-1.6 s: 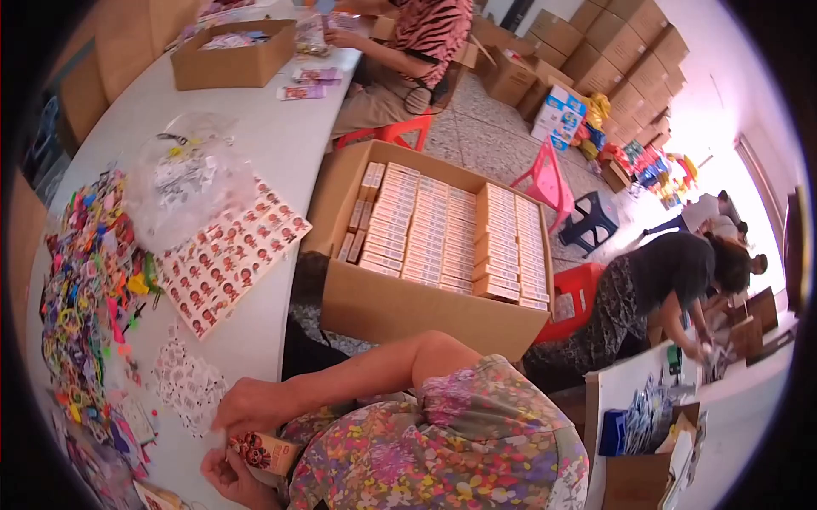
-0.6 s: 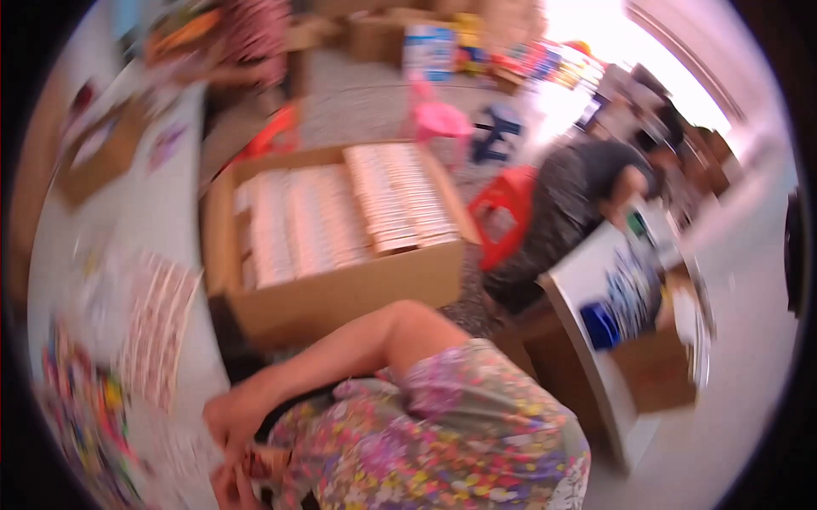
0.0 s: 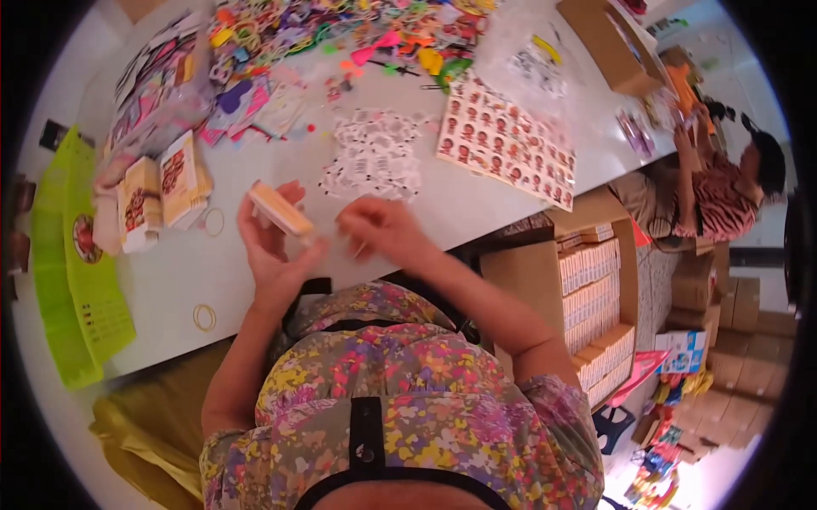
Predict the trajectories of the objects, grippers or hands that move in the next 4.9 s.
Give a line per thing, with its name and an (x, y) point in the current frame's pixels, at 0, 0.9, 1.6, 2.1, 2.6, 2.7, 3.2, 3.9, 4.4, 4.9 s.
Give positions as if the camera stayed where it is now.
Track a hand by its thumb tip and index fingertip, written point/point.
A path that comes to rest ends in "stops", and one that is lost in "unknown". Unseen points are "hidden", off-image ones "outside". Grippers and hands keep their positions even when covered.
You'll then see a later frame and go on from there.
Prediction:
small orange printed carton: (281, 212) (283, 207) (277, 208) (285, 202) (289, 201) (292, 201) (293, 200) (276, 200) stops
pale Sanrio character card: (280, 110) (280, 110) (280, 110) (280, 110) (280, 110) (280, 110) (280, 110) (285, 111) (278, 95) (287, 153)
small white barcode sachet: hidden hidden hidden hidden (355, 126) (361, 125) (314, 165) hidden hidden hidden
small cartoon sticker: hidden hidden (458, 101) (391, 116) (349, 133) (356, 132) hidden hidden hidden hidden
left hand: (322, 240)/(261, 184) (301, 230)/(263, 183) (297, 225)/(255, 185) (309, 220)/(264, 179) (315, 217)/(269, 176) (318, 219)/(272, 178) (312, 211)/(271, 177) (302, 208)/(251, 184) stops
right hand: (344, 223)/(343, 226) (468, 172)/(480, 140) (466, 106)/(466, 103) (399, 114)/(397, 109) (360, 139)/(367, 133) (369, 130)/(373, 128) (326, 152)/(330, 156) (291, 130)/(298, 112) (300, 82)/(297, 79) (318, 141)/(312, 121)

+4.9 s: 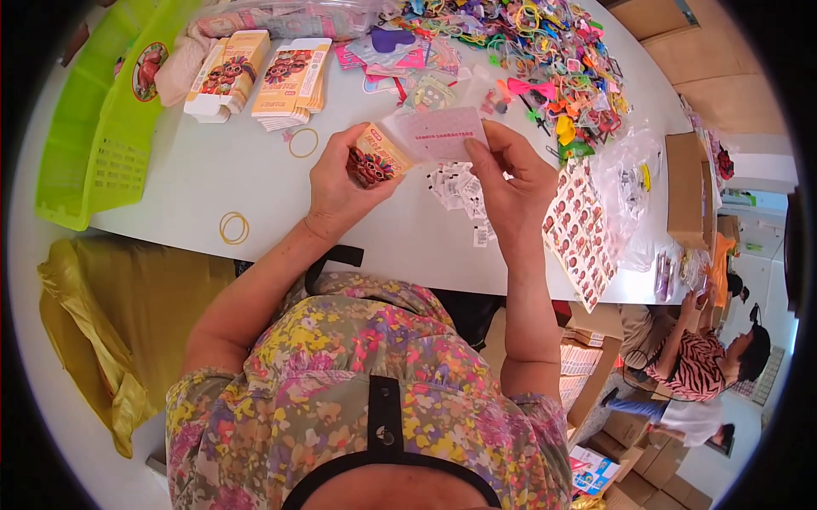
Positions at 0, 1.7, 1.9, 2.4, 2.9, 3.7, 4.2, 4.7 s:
small orange printed carton: (378, 157) (392, 178) (393, 176) (399, 177) (388, 174) (393, 176) (396, 170) (394, 162)
pale Sanrio character card: (442, 135) (422, 160) (412, 155) (425, 161) (406, 163) (412, 163) (413, 155) hidden
left hand: (395, 176)/(366, 126) (402, 195)/(392, 146) (404, 195)/(390, 146) (405, 195)/(393, 147) (399, 192)/(380, 137) (405, 195)/(387, 138) (406, 190)/(389, 135) (414, 189)/(387, 133)
right hand: (470, 143)/(476, 122) (447, 173)/(439, 156) (441, 177)/(430, 154) (444, 176)/(438, 161) (498, 95)/(502, 82) (460, 71)/(475, 59) (486, 81)/(492, 88) (419, 164)/(416, 152)

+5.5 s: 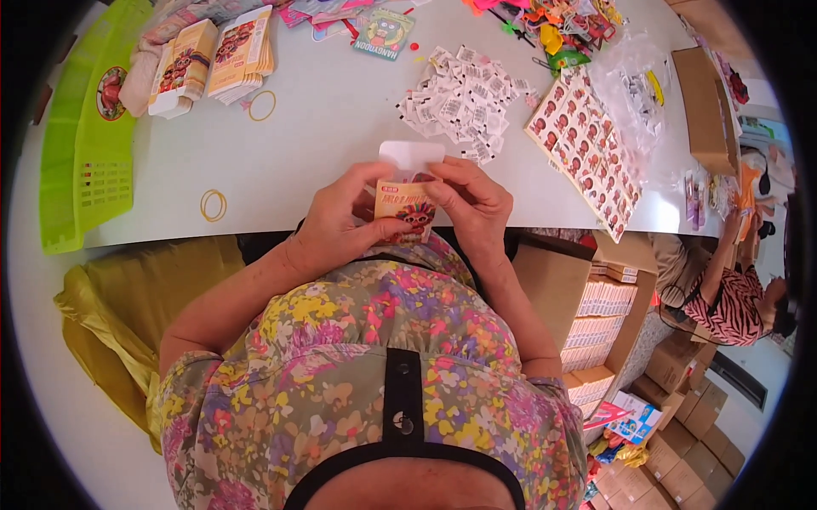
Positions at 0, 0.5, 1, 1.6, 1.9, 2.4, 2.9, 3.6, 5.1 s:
small orange printed carton: (406, 207) (405, 216) (396, 203) (140, 177) (125, 159) (126, 182) stops
small orange printed carton: (239, 48) (239, 48) (239, 48) (239, 48) (239, 48) (262, 47) (294, 46) (410, 154) (403, 216)
left hand: (399, 222)/(395, 173) (401, 183)/(399, 175) (390, 215)/(391, 194) (133, 169)/(120, 159) (125, 160)/(118, 137) (274, 60)/(235, 35) (275, 66)/(264, 58) (414, 162)/(412, 142) (390, 188)/(387, 191)
right hand: (429, 189)/(432, 167) (431, 188)/(424, 177) (430, 201)/(422, 184) (418, 161)/(405, 118) (403, 165)/(390, 141) (392, 188)/(385, 173) (384, 122)/(378, 94) (422, 151)/(422, 139) (432, 196)/(425, 188)

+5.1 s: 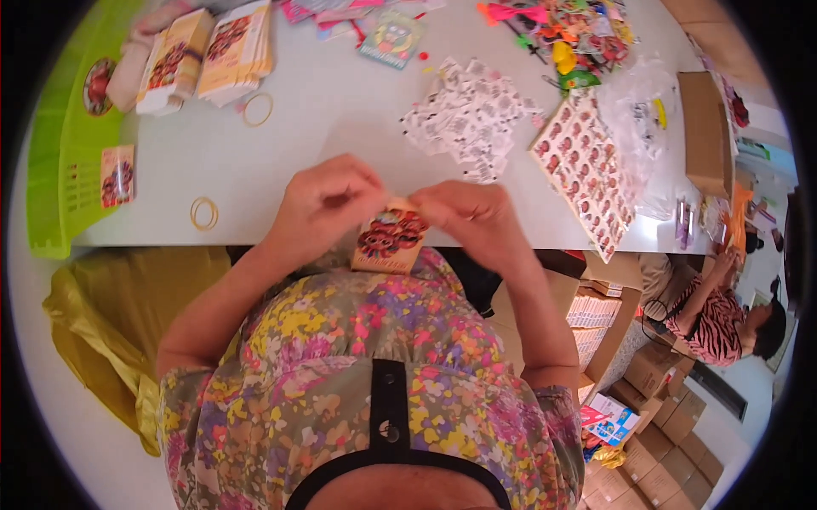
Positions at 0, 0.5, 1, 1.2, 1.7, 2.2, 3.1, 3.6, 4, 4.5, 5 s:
small orange printed carton: (391, 236) (364, 172) (349, 140) (345, 149) (348, 145) (347, 145) (365, 130) (384, 135) (338, 115) (339, 108) (340, 123)
teal Hangyodon card with pink back: (392, 37) (392, 37) (392, 37) (392, 37) (392, 37) (392, 37) (392, 37) (392, 37) (392, 37) (436, 3) (367, 92)
small white barcode sachet: hidden hidden (494, 128) (498, 131) (510, 124) (568, 99) (591, 100) hidden hidden hidden hidden
small cartoon sticker: hidden hidden hidden hidden hidden (566, 108) (578, 103) (420, 118) hidden hidden hidden
left hand: (379, 204)/(376, 207) (398, 208)/(376, 107) (366, 177)/(342, 97) (360, 181)/(341, 100) (364, 179)/(345, 99) (363, 176)/(344, 96) (385, 163)/(363, 97) (389, 155)/(374, 99) (365, 139)/(324, 93) (352, 129)/(309, 84) (356, 136)/(318, 90)
right hand: (421, 214)/(416, 204) (426, 160)/(421, 155) (497, 133)/(501, 124) (499, 128)/(501, 122) (510, 135)/(506, 121) (566, 105)/(572, 103) (596, 104)/(581, 105) (441, 121)/(440, 113) (400, 69)/(407, 45) (454, 20)/(452, 18) (393, 94)/(389, 74)

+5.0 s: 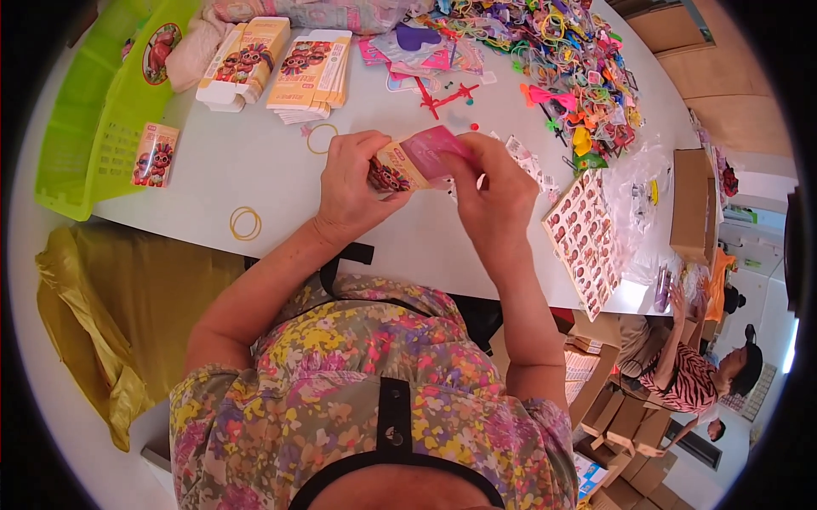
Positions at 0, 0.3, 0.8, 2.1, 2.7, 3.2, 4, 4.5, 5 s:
small orange printed carton: (396, 170) (398, 171) (397, 173) (384, 171) (391, 180) (401, 169) (442, 179) (424, 272) (428, 275)
teal Hangyodon card with pink back: (437, 153) (423, 157) (416, 163) hidden (403, 174) (417, 160) (458, 144) (438, 242) hidden
small orange plastic toy: (526, 93) (526, 93) (526, 93) (526, 93) (507, 97) (468, 128) hidden hidden hidden
left hand: (403, 184)/(388, 137) (407, 186)/(385, 139) (407, 191)/(386, 139) (400, 198)/(381, 144) (399, 203)/(380, 144) (409, 192)/(387, 137) (438, 202)/(411, 146) (419, 271)/(424, 236) (428, 248)/(429, 238)
right hand: (453, 159)/(456, 142) (458, 175)/(451, 155) (475, 104)/(463, 91) (436, 176)/(425, 154) (517, 104)/(518, 105) (487, 133)/(485, 122) (467, 180)/(502, 146) (454, 256)/(462, 236) (460, 252)/(463, 244)

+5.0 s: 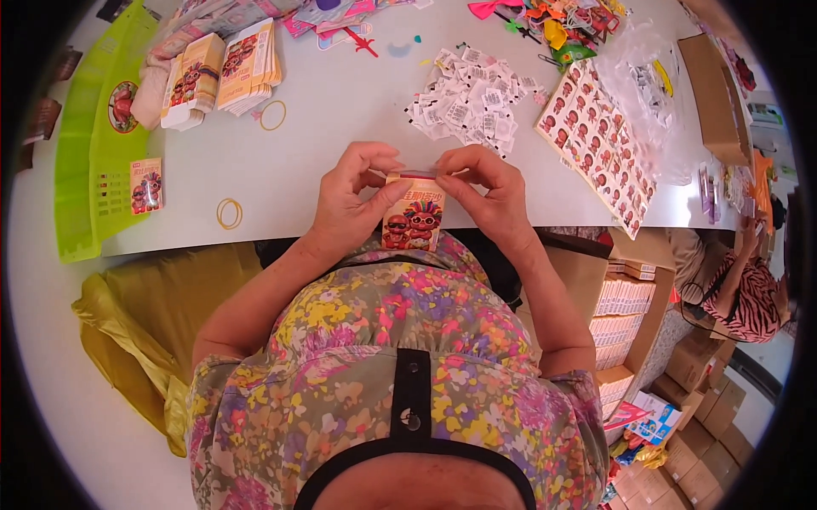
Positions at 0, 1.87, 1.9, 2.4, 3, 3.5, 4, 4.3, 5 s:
small orange printed carton: (412, 213) (427, 228) (427, 228) (418, 217) (419, 198) (422, 215) (421, 221) (421, 216) (192, 150)
left hand: (403, 184)/(402, 173) (437, 284)/(452, 215) (436, 285)/(452, 217) (431, 279)/(456, 213) (425, 212)/(413, 158) (410, 195)/(411, 174) (409, 191)/(409, 184) (406, 196)/(405, 188) (197, 157)/(174, 142)
right hand: (442, 181)/(443, 171) (470, 218)/(467, 207) (471, 220)/(465, 210) (463, 209)/(462, 203) (443, 192)/(459, 159) (451, 186)/(446, 174) (449, 198)/(441, 186) (449, 199)/(440, 187) (431, 191)/(426, 151)

